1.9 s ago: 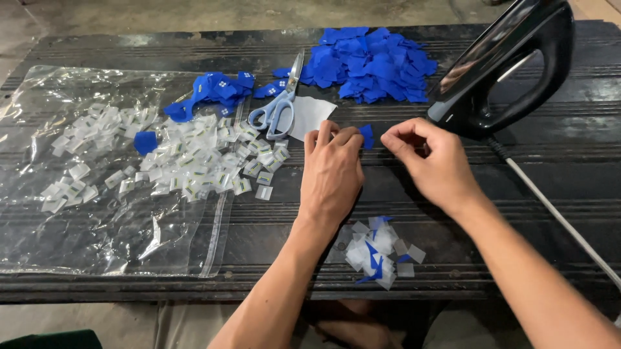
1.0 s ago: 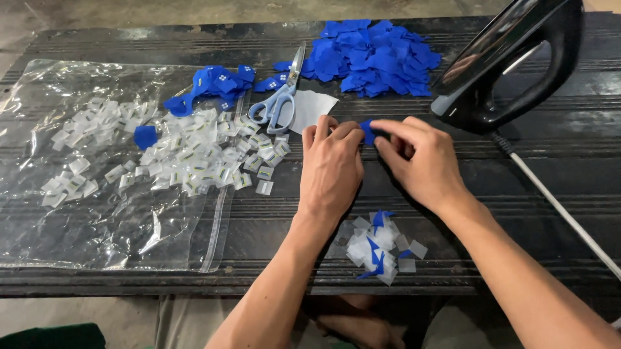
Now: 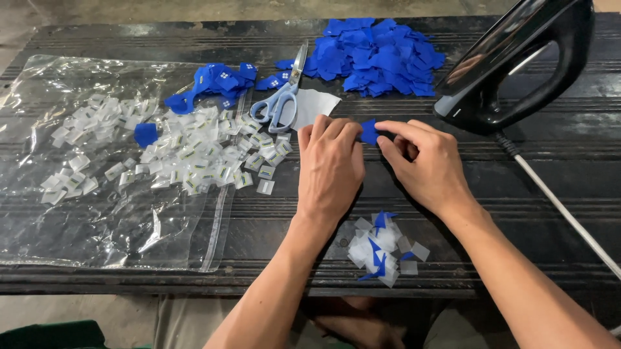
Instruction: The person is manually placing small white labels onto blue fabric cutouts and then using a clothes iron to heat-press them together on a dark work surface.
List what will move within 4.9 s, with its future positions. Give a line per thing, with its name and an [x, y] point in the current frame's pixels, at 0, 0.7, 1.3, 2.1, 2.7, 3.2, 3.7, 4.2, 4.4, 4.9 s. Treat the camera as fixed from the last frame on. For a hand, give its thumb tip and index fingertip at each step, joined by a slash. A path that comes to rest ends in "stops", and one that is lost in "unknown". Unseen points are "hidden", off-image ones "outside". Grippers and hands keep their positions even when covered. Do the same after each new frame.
left hand: [351, 140]/[361, 138] [290, 147]/[289, 135] [272, 156]/[250, 130] [264, 145]/[257, 134] [243, 149]/[244, 130] [256, 145]/[244, 127] [253, 136]/[240, 127] [283, 124]/[280, 115] [347, 129]/[338, 121] [384, 137]/[384, 133]
right hand: [377, 139]/[378, 126] [382, 138]/[379, 129] [381, 137]/[378, 131] [382, 137]/[377, 130] [383, 137]/[378, 132] [382, 137]/[377, 132] [381, 136]/[376, 131] [381, 134]/[377, 131] [382, 134]/[379, 129] [392, 123]/[384, 132]

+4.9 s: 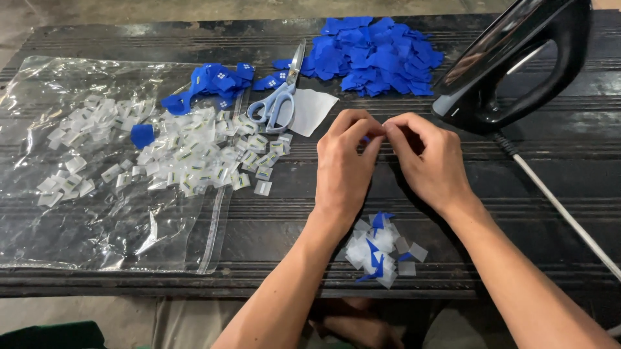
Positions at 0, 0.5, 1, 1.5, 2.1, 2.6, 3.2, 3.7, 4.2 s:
small translucent white label: hidden [384, 130] [379, 132] [378, 130] [378, 128] [375, 127] [380, 124] [367, 130] [366, 131]
left hand: [381, 137]/[380, 133] [385, 138]/[385, 130] [376, 133]/[378, 119] [369, 130]/[379, 117] [368, 129]/[376, 121] [370, 130]/[372, 123] [351, 130]/[355, 123] [363, 140]/[361, 137] [365, 141]/[362, 136]
right hand: [389, 124]/[380, 133] [388, 128]/[387, 125] [386, 127]/[383, 124] [382, 135]/[384, 116] [371, 141]/[379, 116] [371, 134]/[381, 121] [381, 131]/[385, 123] [374, 132]/[371, 124] [372, 131]/[372, 116]

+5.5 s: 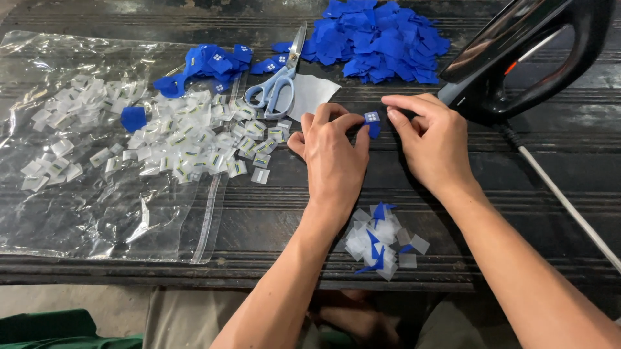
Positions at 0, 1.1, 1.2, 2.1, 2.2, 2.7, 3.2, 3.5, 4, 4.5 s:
white paper sheet: [312, 95] [325, 88] [342, 90] [373, 117] stops
black clothes iron: [528, 55] [528, 55] [528, 55] [528, 55] [528, 55] [528, 55] [528, 55] [528, 37] [486, 84] [480, 102]
left hand: [366, 131]/[363, 124] [359, 115]/[347, 97] [370, 117]/[364, 100] [376, 132]/[350, 111] [376, 135]/[352, 112] [376, 135]/[353, 111] [375, 132]/[356, 112] [376, 132]/[356, 114] [380, 138]/[354, 111] [383, 138]/[353, 110]
right hand: [394, 111]/[384, 99] [406, 103]/[393, 94] [417, 93]/[399, 86] [412, 124]/[406, 107] [411, 126]/[404, 106] [444, 113]/[436, 96] [555, 69]/[568, 101] [581, 22]/[560, 54] [455, 39]/[498, 51] [429, 88]/[479, 76]

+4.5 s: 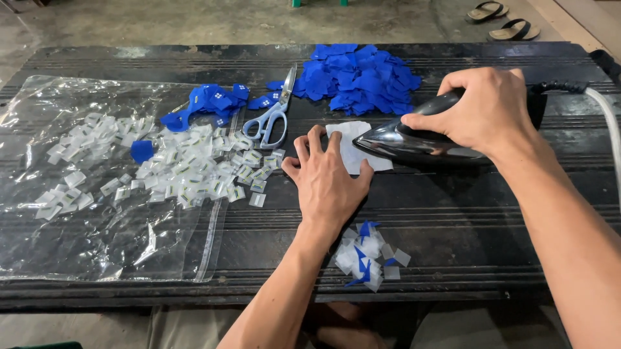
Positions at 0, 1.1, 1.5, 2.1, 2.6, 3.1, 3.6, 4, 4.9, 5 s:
white paper sheet: [356, 147] [356, 147] [356, 147] [356, 147] [356, 147] [356, 147] [356, 147] [356, 147] [356, 138] [355, 134]
black clothes iron: [446, 131] [444, 131] [442, 131] [452, 125] [467, 73] [484, 84] [486, 86] [485, 93] stops
left hand: [366, 163]/[339, 140] [366, 165]/[340, 139] [365, 164]/[340, 140] [366, 165]/[340, 139] [365, 166]/[339, 140] [364, 166]/[339, 141] [364, 165]/[339, 141] [363, 163]/[343, 136] [356, 153]/[355, 154] [349, 148]/[350, 148]
right hand: [403, 120]/[444, 110] [401, 120]/[443, 111] [399, 120]/[440, 112] [411, 109]/[445, 102] [501, 27]/[510, 66] [549, 60]/[515, 93] [548, 66]/[517, 95] [445, 114]/[453, 114] [403, 141]/[394, 140] [393, 143]/[384, 144]

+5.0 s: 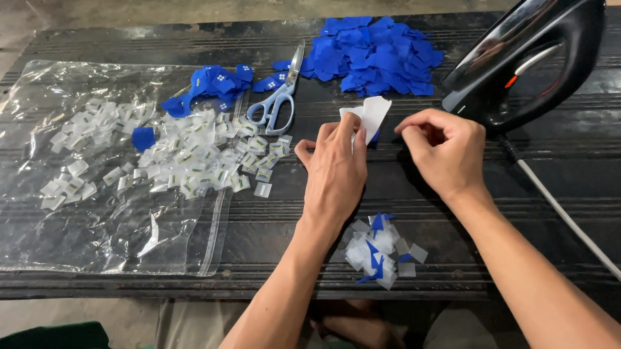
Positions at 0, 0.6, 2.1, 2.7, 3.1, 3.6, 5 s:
white paper sheet: [368, 118] [366, 119] [314, 110] stops
left hand: [361, 134]/[362, 133] [360, 133]/[358, 134] [360, 141]/[325, 121] [358, 141]/[323, 120] [359, 142]/[331, 116] [373, 152]/[363, 133] [361, 137]/[360, 124]
right hand: [410, 128]/[400, 128] [374, 141]/[379, 141] [372, 141]/[372, 138] [370, 140]/[371, 137] [375, 136]/[375, 134] [375, 135]/[374, 121] [373, 138]/[377, 131]

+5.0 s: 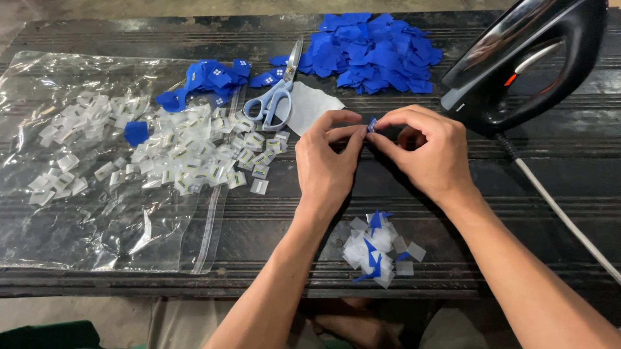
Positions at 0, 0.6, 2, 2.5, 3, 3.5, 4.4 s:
small blue fabric cutout: [372, 127] [369, 134] [362, 132] [363, 129] [303, 77] hidden hidden
left hand: [360, 133]/[359, 121] [358, 134]/[357, 121] [345, 130]/[344, 125] [353, 131]/[345, 119] [297, 84]/[290, 71] [267, 75]/[266, 67] [356, 136]/[344, 121]
right hand: [372, 135]/[376, 128] [371, 131]/[375, 128] [382, 187]/[386, 183] [374, 135]/[377, 117] [377, 122]/[376, 129] [376, 124]/[373, 134] [375, 128]/[374, 134]

